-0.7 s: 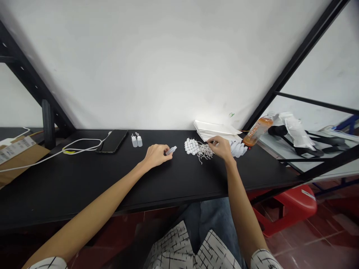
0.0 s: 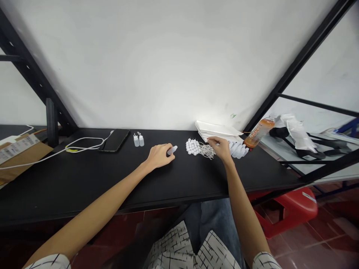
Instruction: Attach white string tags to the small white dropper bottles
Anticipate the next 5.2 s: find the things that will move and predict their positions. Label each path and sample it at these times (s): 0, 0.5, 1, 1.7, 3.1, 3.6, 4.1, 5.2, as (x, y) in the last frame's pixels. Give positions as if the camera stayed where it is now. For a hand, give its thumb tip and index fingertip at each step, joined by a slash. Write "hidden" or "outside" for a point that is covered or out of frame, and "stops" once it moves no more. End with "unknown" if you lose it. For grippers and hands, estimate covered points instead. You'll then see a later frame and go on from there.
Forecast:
white string tag: hidden hidden (187, 151) (180, 154) (179, 152) (180, 152) (181, 152) hidden
left hand: (171, 155)/(171, 153) (172, 155)/(171, 154) (172, 155)/(172, 155) (173, 155)/(175, 153) (175, 152)/(178, 147) (175, 152)/(177, 151) stops
right hand: (209, 141)/(207, 140) (211, 140)/(208, 138) (184, 144)/(180, 144) (181, 151)/(174, 151) (178, 152)/(174, 151) (179, 152)/(176, 149) stops

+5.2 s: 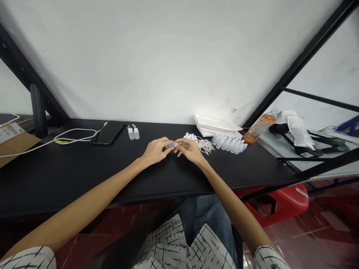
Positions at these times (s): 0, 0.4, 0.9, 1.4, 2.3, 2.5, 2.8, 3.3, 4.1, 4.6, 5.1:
left hand: (173, 147)/(175, 145) (173, 146)/(176, 144) (175, 144)/(177, 144) (175, 146)/(177, 143) (173, 145)/(178, 143) (173, 145)/(177, 143) (175, 145)/(177, 138) (173, 147)/(177, 144) stops

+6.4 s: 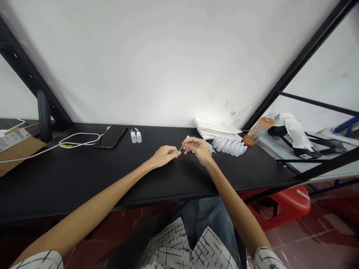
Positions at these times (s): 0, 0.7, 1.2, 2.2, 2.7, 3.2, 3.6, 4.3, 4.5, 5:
white string tag: (181, 148) (178, 151) (179, 153) (175, 143) (174, 139) (173, 140) (173, 140) (172, 139) stops
small white bottle cap: hidden hidden hidden (186, 154) (177, 150) (175, 151) stops
left hand: (181, 152)/(175, 159) (173, 151)/(173, 152) (176, 153)/(175, 153) (172, 144)/(171, 146) stops
right hand: (184, 144)/(184, 143) (206, 145)/(204, 145) (195, 149)/(194, 150) (184, 154)/(185, 155) (177, 150)/(176, 149) (174, 152)/(174, 149) (173, 146)/(175, 153) (173, 150)/(172, 147) stops

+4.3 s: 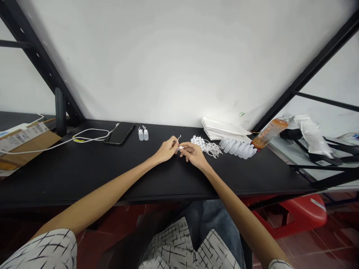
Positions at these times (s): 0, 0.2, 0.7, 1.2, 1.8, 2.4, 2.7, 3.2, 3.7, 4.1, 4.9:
right hand: (179, 150)/(178, 147) (180, 150)/(178, 147) (180, 151)/(177, 147) (179, 150)/(178, 152) (180, 149)/(179, 151) (179, 151)/(181, 154) stops

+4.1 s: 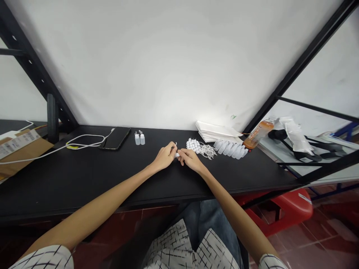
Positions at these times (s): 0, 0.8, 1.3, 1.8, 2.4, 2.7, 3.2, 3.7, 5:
white string tag: (176, 144) (175, 144) (177, 145) (177, 144) (178, 146) (176, 148) (178, 151) (178, 153) (179, 147)
right hand: (178, 150)/(179, 158) (176, 154)/(177, 156) (177, 152)/(180, 160) (177, 151)/(180, 159) (176, 154)/(179, 161) (181, 149)/(181, 146) (179, 151)/(179, 152) (181, 150)/(181, 151) (182, 148)/(181, 149)

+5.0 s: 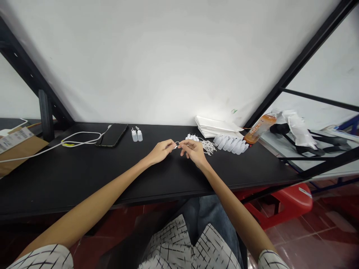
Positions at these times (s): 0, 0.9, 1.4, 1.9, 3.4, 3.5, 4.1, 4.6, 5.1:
small translucent dropper bottle: (172, 146) (170, 147) (171, 148) (172, 148) (167, 136) (158, 140) (146, 136) (145, 137) hidden
white string tag: (177, 143) (177, 144) (176, 146) (177, 147) (168, 131) (160, 132) (144, 129) stops
small white bottle cap: (176, 147) (174, 147) (175, 148) (176, 148) (169, 135) (161, 136) (146, 132) (145, 132) hidden
left hand: (176, 145)/(172, 150) (176, 145)/(174, 150) (177, 146)/(174, 152) (176, 147)/(174, 152) (165, 130)/(162, 130) (152, 121)/(151, 124) (122, 110)/(128, 118) (130, 110)/(136, 118) (160, 128)/(157, 142)
right hand: (180, 144)/(179, 145) (180, 145)/(180, 146) (178, 147)/(178, 149) (177, 148)/(178, 150) (166, 136)/(168, 137) (160, 137)/(161, 136) (148, 139)/(146, 130) (146, 140)/(146, 131) (174, 138)/(169, 135)

